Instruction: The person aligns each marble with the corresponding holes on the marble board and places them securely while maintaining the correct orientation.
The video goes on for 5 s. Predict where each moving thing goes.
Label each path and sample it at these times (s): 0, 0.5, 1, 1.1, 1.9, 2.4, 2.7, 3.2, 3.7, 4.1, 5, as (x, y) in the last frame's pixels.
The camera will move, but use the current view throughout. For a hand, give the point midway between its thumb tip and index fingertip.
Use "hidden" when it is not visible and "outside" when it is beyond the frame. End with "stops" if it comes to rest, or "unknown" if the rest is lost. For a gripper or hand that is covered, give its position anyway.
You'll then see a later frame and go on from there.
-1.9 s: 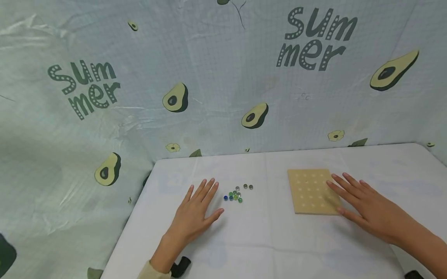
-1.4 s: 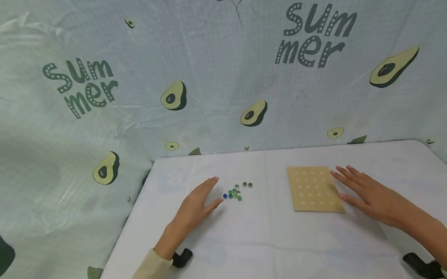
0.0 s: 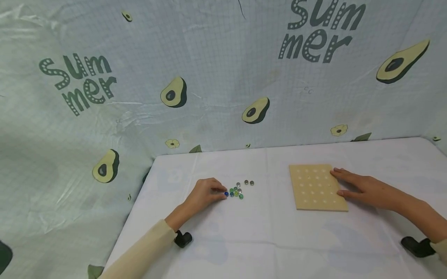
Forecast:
dark blue marble: (226, 194) (226, 190) (237, 182) (242, 182) (277, 171) (286, 166) (294, 162) (297, 164) (299, 165) (299, 166) (300, 170)
left hand: (224, 194) (224, 193) (235, 184) (240, 183) (274, 173) (284, 167) (292, 163) (295, 165) (296, 166) (296, 167) (297, 171)

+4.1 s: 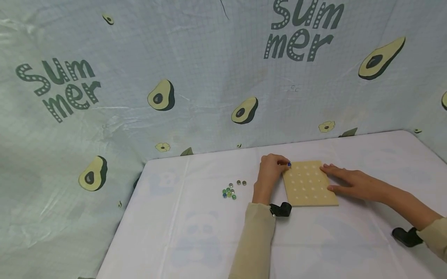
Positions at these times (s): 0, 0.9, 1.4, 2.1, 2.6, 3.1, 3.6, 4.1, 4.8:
green glass marble: (224, 191) (224, 191) (224, 191) (224, 191) (224, 191) (224, 191) (218, 191) (218, 192) (216, 185)
left hand: (286, 165) (287, 169) (276, 166) (223, 184) (221, 191) (221, 192) (217, 192) (217, 192) (214, 187)

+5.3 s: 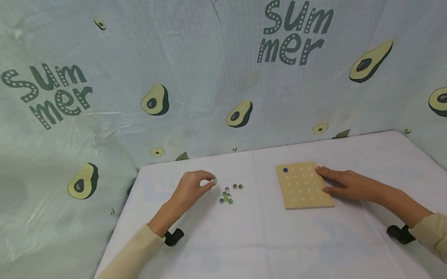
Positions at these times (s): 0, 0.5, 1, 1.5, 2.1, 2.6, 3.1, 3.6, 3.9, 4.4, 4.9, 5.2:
green glass marble: (215, 181) (221, 180) (227, 180) (236, 179) (247, 177) (253, 176) (263, 175) (272, 174) (275, 172) (282, 170) (283, 168) (285, 166)
left hand: (212, 183) (219, 182) (226, 181) (234, 179) (245, 178) (251, 177) (261, 176) (270, 174) (274, 173) (279, 170) (280, 169) (282, 168)

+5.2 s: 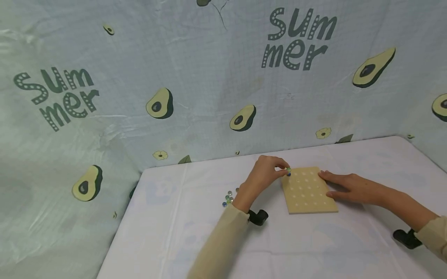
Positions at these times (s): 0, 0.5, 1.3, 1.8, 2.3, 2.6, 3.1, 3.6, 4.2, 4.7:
left hand: (286, 171) (289, 168) (294, 171) (294, 173) (282, 170) (257, 173) (230, 190) (223, 203) stops

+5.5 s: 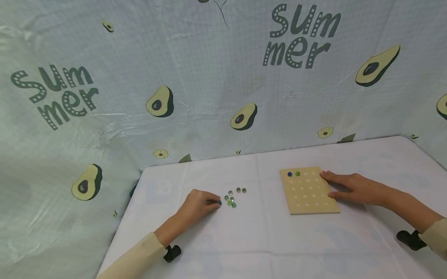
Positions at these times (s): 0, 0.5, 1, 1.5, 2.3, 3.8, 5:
light blue glass marble: (219, 202) (220, 202) (221, 201) (225, 198) (240, 194) (266, 186) (280, 181)
left hand: (217, 204) (219, 203) (218, 202) (221, 198) (237, 195) (264, 186) (276, 182)

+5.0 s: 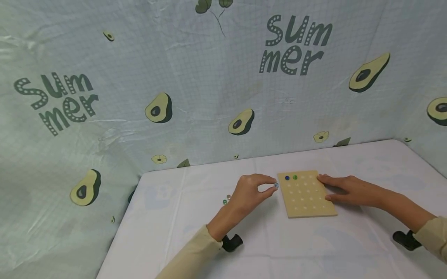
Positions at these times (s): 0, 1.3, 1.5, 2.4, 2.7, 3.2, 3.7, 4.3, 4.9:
light blue glass marble: (277, 184) (289, 175) (291, 173) (296, 170) (299, 170) (302, 173) stops
left hand: (274, 185) (286, 175) (289, 174) (294, 171) (296, 171) (299, 174) (301, 175) (301, 175) (279, 170)

